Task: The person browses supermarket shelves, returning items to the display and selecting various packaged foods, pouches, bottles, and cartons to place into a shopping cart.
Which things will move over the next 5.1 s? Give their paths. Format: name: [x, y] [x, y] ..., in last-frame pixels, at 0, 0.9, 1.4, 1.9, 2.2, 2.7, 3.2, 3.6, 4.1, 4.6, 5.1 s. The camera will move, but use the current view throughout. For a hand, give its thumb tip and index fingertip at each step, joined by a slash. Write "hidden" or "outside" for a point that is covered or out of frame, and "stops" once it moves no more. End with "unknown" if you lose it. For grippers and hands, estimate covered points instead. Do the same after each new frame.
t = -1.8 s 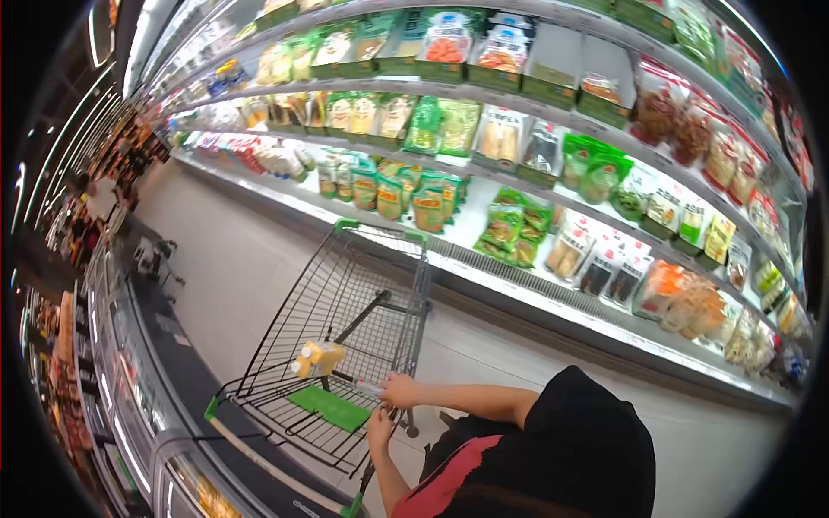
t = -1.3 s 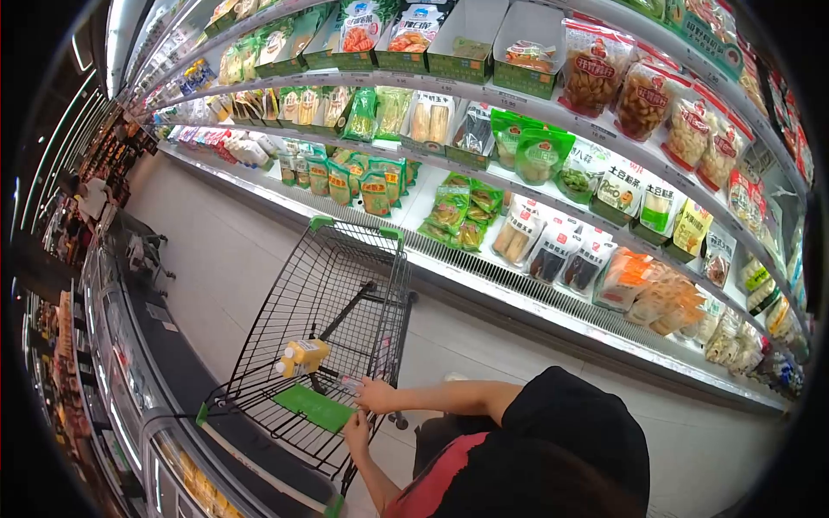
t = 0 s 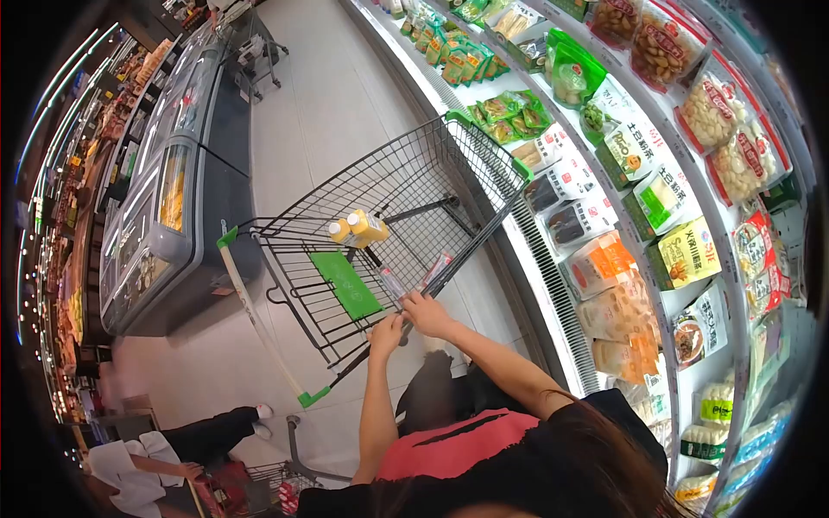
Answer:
black wire shopping cart with green trim: [382, 242] [407, 279] [429, 289] [374, 286] [358, 288] [439, 308] [451, 351] [468, 413] [466, 471] outside outside
left hand: [400, 317]/[402, 318] [419, 368]/[423, 372] [418, 370]/[422, 375] [414, 378]/[415, 376] [407, 373]/[407, 373] [419, 381]/[423, 379] [435, 418]/[435, 415] [458, 463]/[456, 456] [473, 508]/[469, 500] outside outside
right hand: [407, 316]/[406, 305] [422, 368]/[422, 357] [419, 373]/[420, 363] [415, 374]/[411, 362] [411, 372]/[413, 362] [426, 392]/[426, 379] [440, 426]/[434, 411] [459, 468]/[453, 452] [475, 508]/[473, 501] outside outside

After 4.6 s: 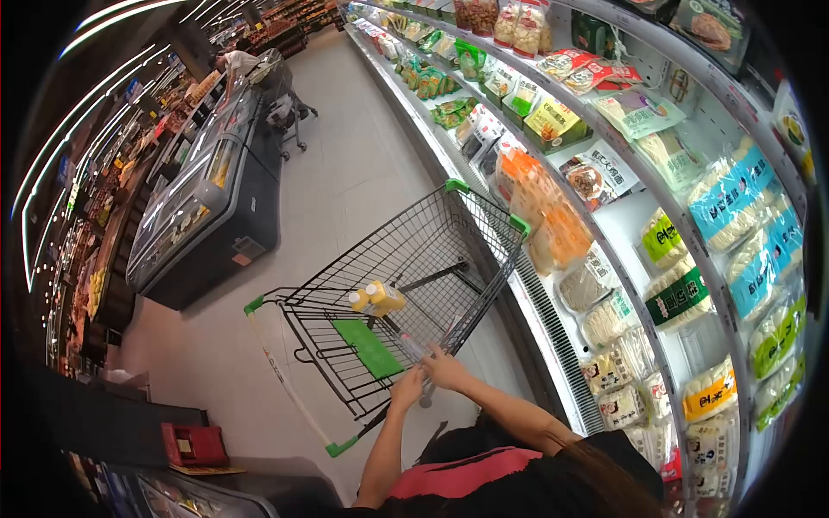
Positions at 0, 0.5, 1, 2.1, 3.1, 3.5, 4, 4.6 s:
black wire shopping cart with green trim: [395, 298] [446, 386] [429, 450] [435, 445] stops
ham sausage with green label: [419, 248] [419, 248] [419, 248] [482, 444] [545, 476] [681, 486] hidden hidden
left hand: [420, 374]/[420, 369] [445, 442]/[449, 441] [457, 502]/[459, 501] [462, 454]/[459, 452] [511, 491]/[503, 475] [659, 501]/[676, 491] unknown
right hand: [425, 369]/[423, 361] [451, 448]/[448, 437] [459, 501]/[464, 490] [493, 437]/[493, 426] [587, 499]/[591, 492] [695, 511]/[701, 499] unknown

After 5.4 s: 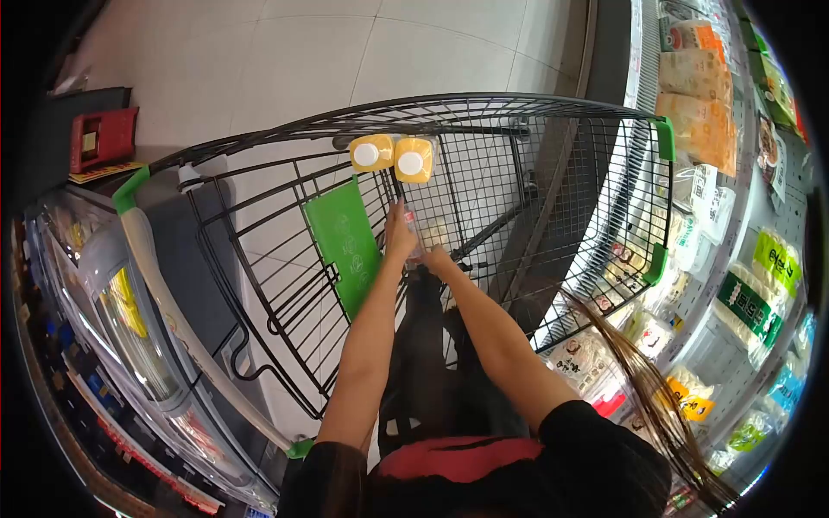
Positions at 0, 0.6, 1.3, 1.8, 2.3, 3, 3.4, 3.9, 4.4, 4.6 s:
black wire shopping cart with green trim: [421, 233] [421, 233] [421, 233] [421, 233] [421, 233] [421, 233] [421, 233] [464, 206] [441, 126] [441, 70]
ham sausage with green label: [413, 236] [415, 256] [617, 363] [659, 468] [652, 488] [663, 508] [661, 508] [661, 508] hidden hidden
left hand: [410, 223]/[399, 199] [413, 239]/[410, 235] [567, 396]/[589, 381] [638, 499]/[658, 466] [654, 508]/[674, 489] [667, 510]/[683, 505] outside [473, 388]/[453, 359] [515, 328]/[481, 318] [503, 277]/[475, 261]
right hand: [420, 255]/[423, 252] [422, 263]/[420, 261] [670, 385]/[676, 364] [681, 486]/[693, 470] [635, 510]/[640, 497] outside outside [529, 395]/[542, 373] [566, 284]/[567, 282] [599, 208]/[596, 213]

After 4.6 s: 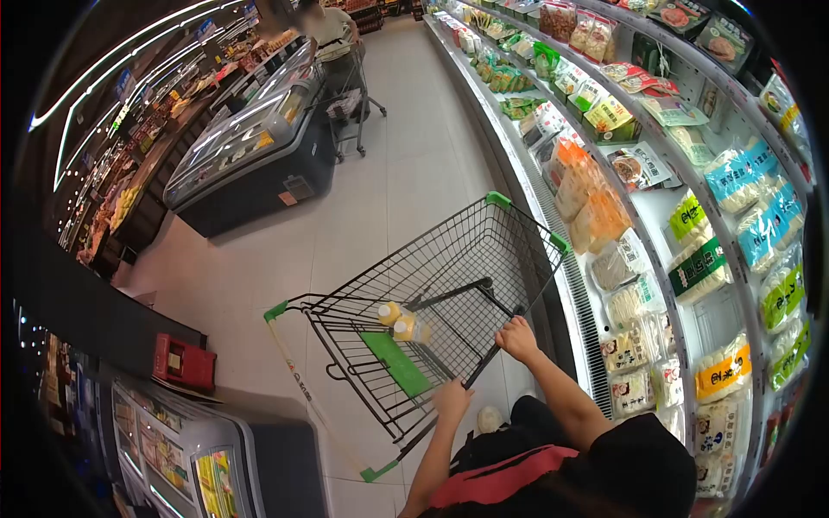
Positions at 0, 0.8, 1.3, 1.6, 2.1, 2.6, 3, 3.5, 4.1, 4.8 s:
black wire shopping cart with green trim: [425, 317] [409, 212] [400, 167] [394, 141] [394, 109] [396, 83] [400, 67] [407, 54] [413, 42] [411, 33]
left hand: [472, 387]/[459, 387] [435, 251]/[427, 250] [409, 200]/[401, 205] [403, 166]/[398, 170] [405, 122]/[401, 126] [404, 90]/[401, 94] [406, 74]/[403, 77] [411, 60]/[408, 62] [415, 48]/[413, 50] [415, 39]/[413, 41]
right hand: [497, 334]/[504, 337] [443, 215]/[448, 215] [421, 166]/[426, 167] [416, 137]/[419, 140] [415, 101]/[417, 103] [412, 76]/[415, 78] [414, 62]/[417, 64] [419, 51]/[421, 53] [422, 41]/[424, 42] [422, 33]/[423, 35]

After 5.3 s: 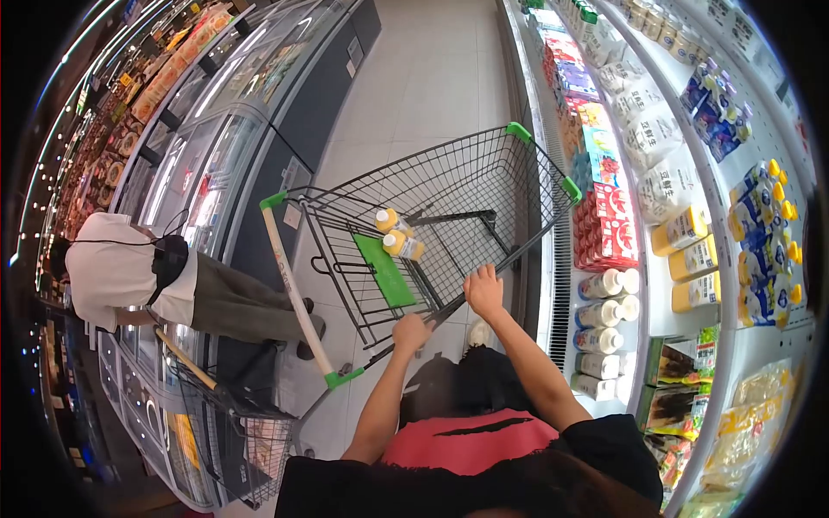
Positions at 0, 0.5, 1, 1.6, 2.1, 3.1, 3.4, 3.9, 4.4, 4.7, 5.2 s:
black wire shopping cart with green trim: [421, 233] [423, 185] [413, 148] stops
yellow drink bottle with white cap: [403, 245] [403, 245] [386, 156] [393, 129] [460, 58] [699, 276] [696, 266] stops
yellow drink bottle with white cap: [394, 224] [394, 224] [394, 224] [394, 224] [394, 224] [394, 224] [394, 224] [394, 224] [394, 224] [363, 102] [372, 93]
left hand: [435, 323]/[419, 327] [431, 229]/[411, 235] [386, 175]/[378, 175] [397, 145]/[395, 136] [456, 69]/[458, 63] [692, 266]/[706, 253] [691, 248]/[697, 243] [653, 222]/[657, 224] [419, 126]/[413, 122] [376, 144]/[362, 140] [384, 143]/[372, 135]
right hand: [468, 278]/[474, 278] [462, 211]/[466, 214] [381, 165]/[371, 151] [388, 117]/[388, 112] [471, 53]/[484, 56] [682, 280]/[694, 286] [680, 267]/[694, 277] [630, 232]/[632, 239] [436, 111]/[436, 110] [375, 127]/[368, 120] [384, 118]/[379, 113]

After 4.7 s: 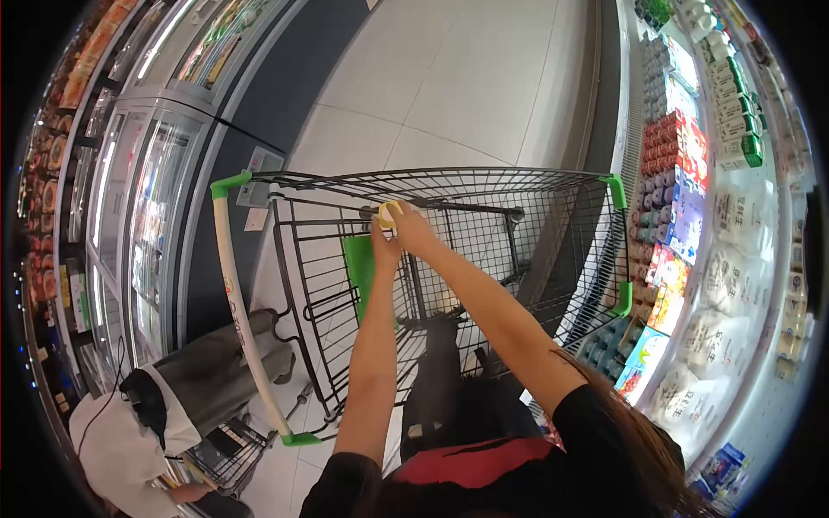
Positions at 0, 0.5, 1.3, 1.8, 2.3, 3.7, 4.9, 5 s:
black wire shopping cart with green trim: [434, 272] [434, 272] [434, 272] [434, 272] [434, 272] [450, 267] [481, 85] [483, 65]
yellow drink bottle with white cap: [390, 216] [414, 241] [592, 412] outside outside outside hidden hidden
left hand: [395, 234]/[375, 213] [407, 264]/[392, 231] [586, 453]/[595, 423] outside outside [473, 403]/[469, 392] [565, 146]/[553, 143] [566, 113]/[554, 110]
right hand: [399, 231]/[393, 208] [419, 252]/[414, 237] [583, 460]/[613, 444] outside outside unknown

